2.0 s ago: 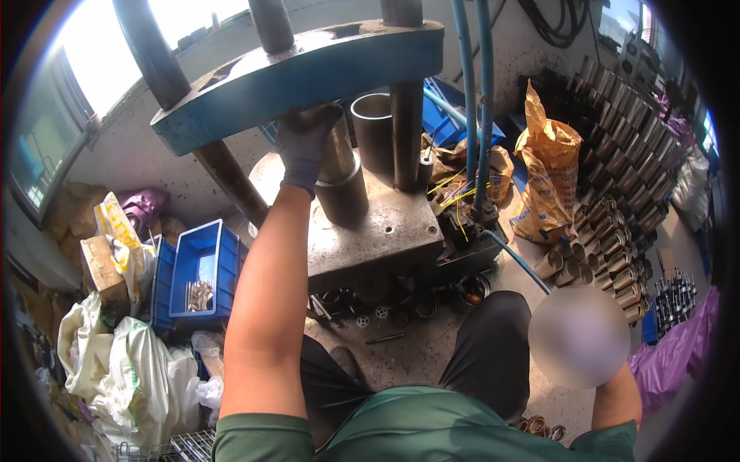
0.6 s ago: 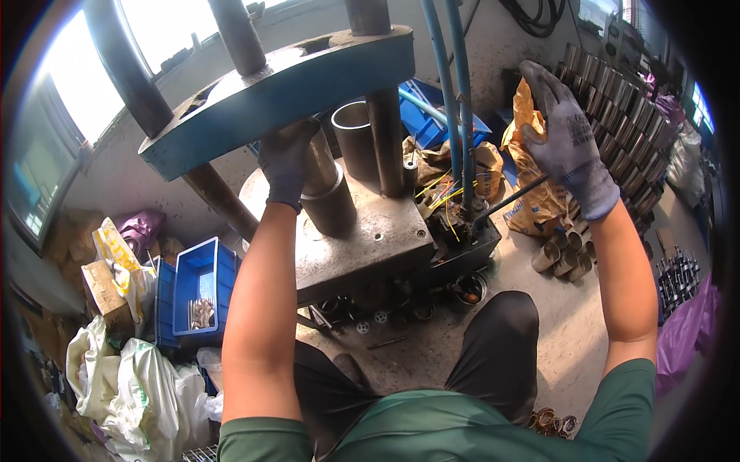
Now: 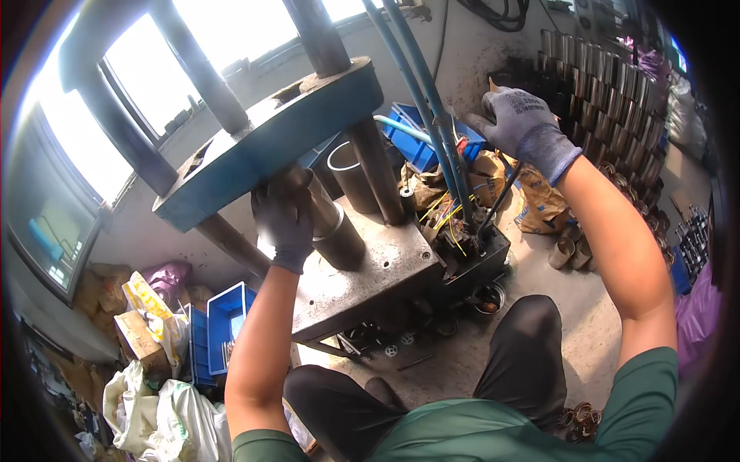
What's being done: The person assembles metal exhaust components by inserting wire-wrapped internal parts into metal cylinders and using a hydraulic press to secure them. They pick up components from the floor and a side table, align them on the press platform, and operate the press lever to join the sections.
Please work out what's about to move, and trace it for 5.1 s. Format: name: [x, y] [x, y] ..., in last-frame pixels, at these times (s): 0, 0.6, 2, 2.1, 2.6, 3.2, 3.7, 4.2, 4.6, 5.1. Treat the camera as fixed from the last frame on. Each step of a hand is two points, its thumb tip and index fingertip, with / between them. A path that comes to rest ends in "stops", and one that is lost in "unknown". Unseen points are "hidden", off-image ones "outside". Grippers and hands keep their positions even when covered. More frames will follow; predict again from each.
blue press lever with ball knob: [504, 191] [505, 187] [518, 205] [520, 214] [503, 257] [525, 261] stops
thin shiny steel shell: [317, 208] [313, 205] [311, 202] [308, 204] [274, 238] [291, 278] [196, 313] hidden hidden hidden
left hand: [306, 188]/[275, 169] [302, 173]/[289, 167] [312, 205]/[304, 195] [313, 203]/[304, 192] [278, 251]/[271, 252] [308, 282]/[295, 282] [193, 331]/[184, 326] [151, 363]/[140, 361] [329, 264]/[337, 265] [354, 273]/[358, 270]
right hand: [466, 119]/[495, 110] [484, 117]/[492, 116] [521, 153]/[518, 128] [531, 172]/[525, 144] [497, 317]/[477, 291] [445, 344]/[428, 330] [439, 338]/[426, 325] [432, 345]/[419, 332] [415, 307]/[402, 291] [343, 241]/[328, 212]

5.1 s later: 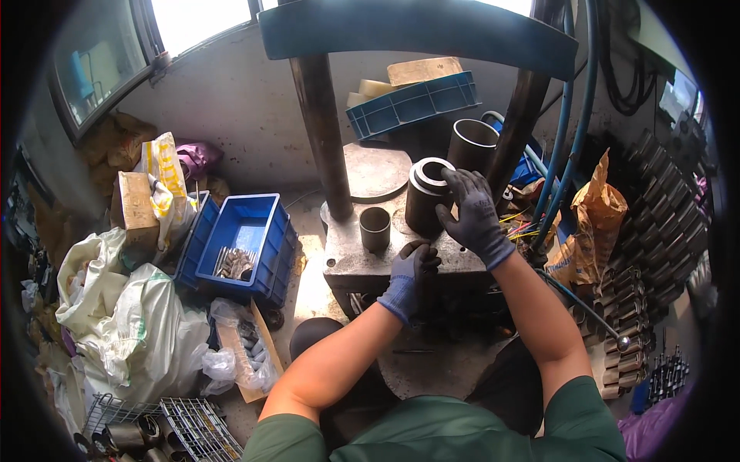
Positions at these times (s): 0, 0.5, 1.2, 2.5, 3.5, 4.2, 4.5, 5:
wide thick steel support cylinder: [427, 202] [431, 207] [473, 231] [437, 242] [409, 259] [416, 217] [417, 215] [412, 188]
narrow thick-walled steel sleeve: [435, 172] [454, 192] [507, 231] [509, 260] [484, 228] [480, 220] stops
copper-wound stator: hidden hidden [440, 225] [357, 248] stops
left hand: [428, 243]/[429, 241] [391, 217]/[390, 218] [424, 226]/[405, 205] [484, 253]/[487, 227] [391, 271]/[362, 258] [398, 201]/[392, 188] [393, 224]/[389, 217] [417, 213]/[408, 206]
right hand: [444, 208]/[447, 173] [447, 218]/[457, 176] [506, 217]/[502, 205] [536, 251]/[529, 244] [496, 251]/[494, 221] [515, 250]/[513, 242] [517, 268]/[514, 263] [500, 293]/[495, 281]

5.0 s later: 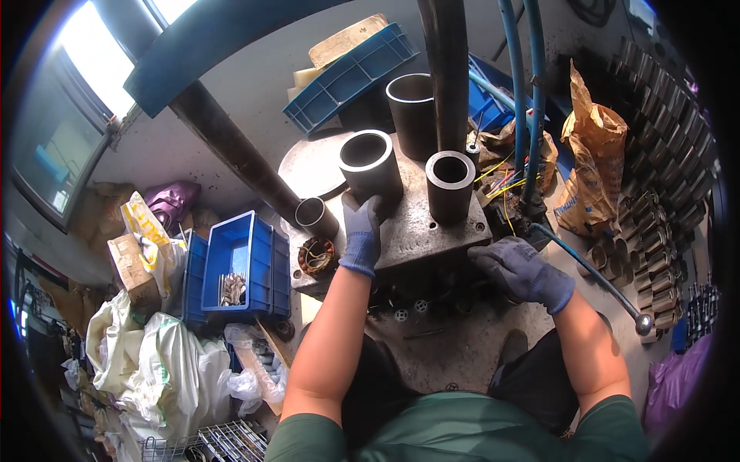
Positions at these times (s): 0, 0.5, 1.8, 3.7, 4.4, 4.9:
copper-wound stator: [317, 256] [319, 251] [497, 284] hidden hidden hidden
left hand: [379, 197]/[370, 190] [331, 253]/[303, 227] [463, 292]/[474, 254] [274, 311]/[280, 306] [221, 433]/[216, 431] outside
right hand: [486, 270]/[481, 256] [487, 282]/[501, 276] [510, 301]/[511, 275] [568, 272]/[570, 270] [510, 267]/[500, 254] [519, 274]/[505, 260]

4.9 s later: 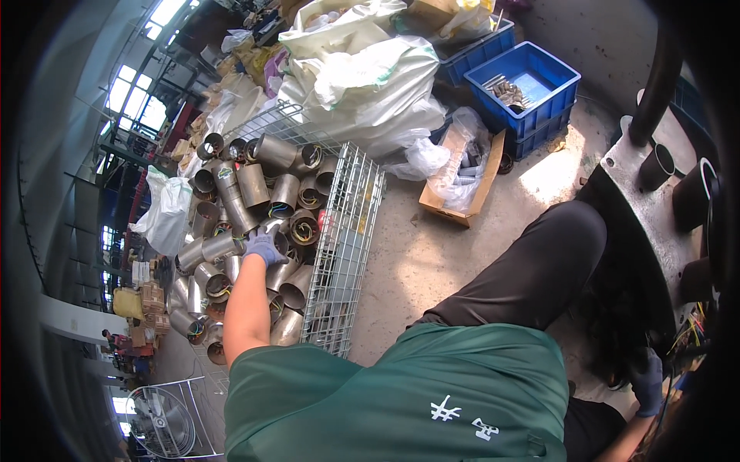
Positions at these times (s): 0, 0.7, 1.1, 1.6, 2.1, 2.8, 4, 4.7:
thin shiny steel shell: hidden [244, 217] [329, 120] [684, 135] hidden hidden hidden hidden
left hand: [287, 260]/[277, 224] [237, 209]/[221, 211] [285, 120]/[316, 107] [682, 96]/[674, 81] unknown
right hand: [636, 369]/[645, 350] [625, 377]/[634, 359] [615, 377]/[625, 361] [618, 363]/[625, 351] [624, 352]/[631, 341] [646, 325]/[654, 313] unknown

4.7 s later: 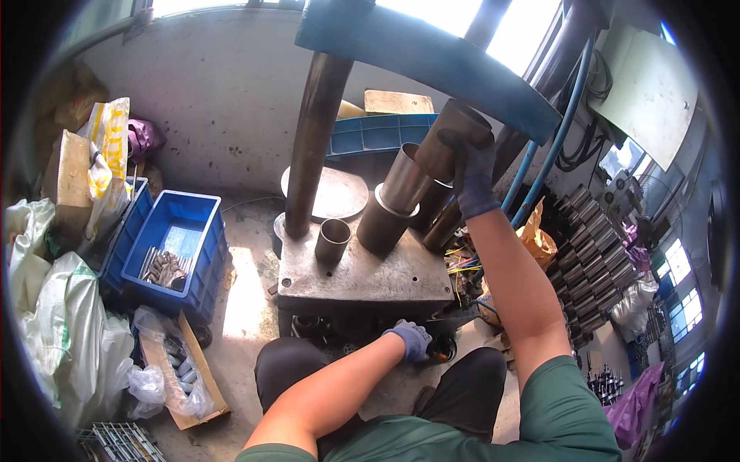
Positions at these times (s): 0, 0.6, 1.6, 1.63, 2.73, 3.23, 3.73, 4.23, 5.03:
blue press lever with ball knob: [490, 308] [490, 308] [522, 329] [521, 328] [502, 334] [500, 346] stops
small thin steel tube: [332, 241] [332, 241] [332, 239] [332, 238] [428, 102] [434, 107] [429, 114] [428, 120] [421, 135]
narrow thick-walled steel sleeve: [451, 140] [439, 133] [416, 144] [416, 144] [392, 136] [402, 135] [401, 138] [402, 141] hidden
left hand: [425, 359]/[422, 344] [429, 360]/[426, 344] [350, 245]/[320, 222] [351, 243]/[321, 220] [445, 125]/[406, 104] [450, 129]/[407, 101] [446, 131]/[405, 107] [445, 139]/[406, 116] [438, 152]/[401, 125]
right hand: [442, 137]/[463, 114] [425, 134]/[441, 121] [548, 349]/[545, 340] [550, 346]/[548, 336] [523, 378]/[526, 362] [509, 394]/[522, 394] stops

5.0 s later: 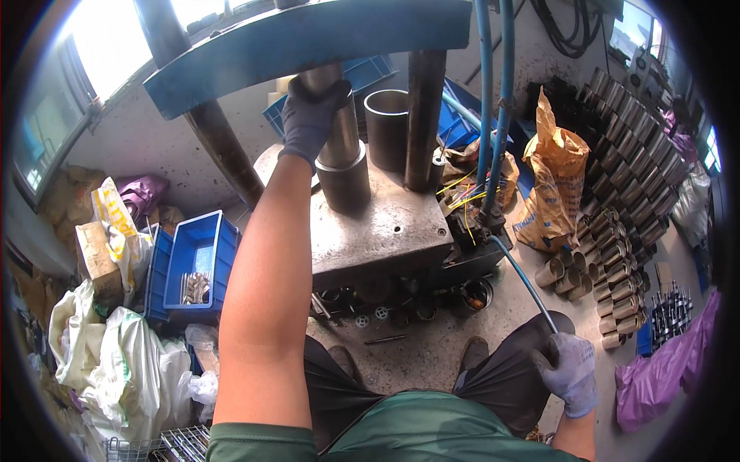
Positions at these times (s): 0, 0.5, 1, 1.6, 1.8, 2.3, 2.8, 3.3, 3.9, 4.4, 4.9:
blue press lever with ball knob: [527, 285] [528, 283] [538, 200] [539, 202] [540, 199] [536, 208] [529, 261] [545, 275] stops
small thin steel tube: [320, 81] [320, 89] [319, 92] [319, 95] [315, 92] [283, 113] [272, 223] [385, 247] [261, 247] [283, 227] [280, 230]
left hand: [350, 87]/[308, 80] [348, 93]/[305, 81] [346, 72]/[331, 76] [343, 92]/[320, 86] [342, 96]/[315, 84] [265, 105]/[261, 102] [292, 221]/[269, 207] [400, 255]/[383, 217] [276, 251]/[254, 228] [295, 225]/[273, 202] [307, 204]/[288, 182]
right hand: [533, 356]/[550, 356] [535, 356]/[554, 355] [552, 123]/[561, 101] [549, 126]/[558, 110] [546, 127]/[556, 113] [552, 138]/[561, 124] [532, 329]/[531, 302] [457, 309]/[453, 298] [459, 288]/[446, 276] [440, 235]/[437, 209] [328, 126]/[359, 73]

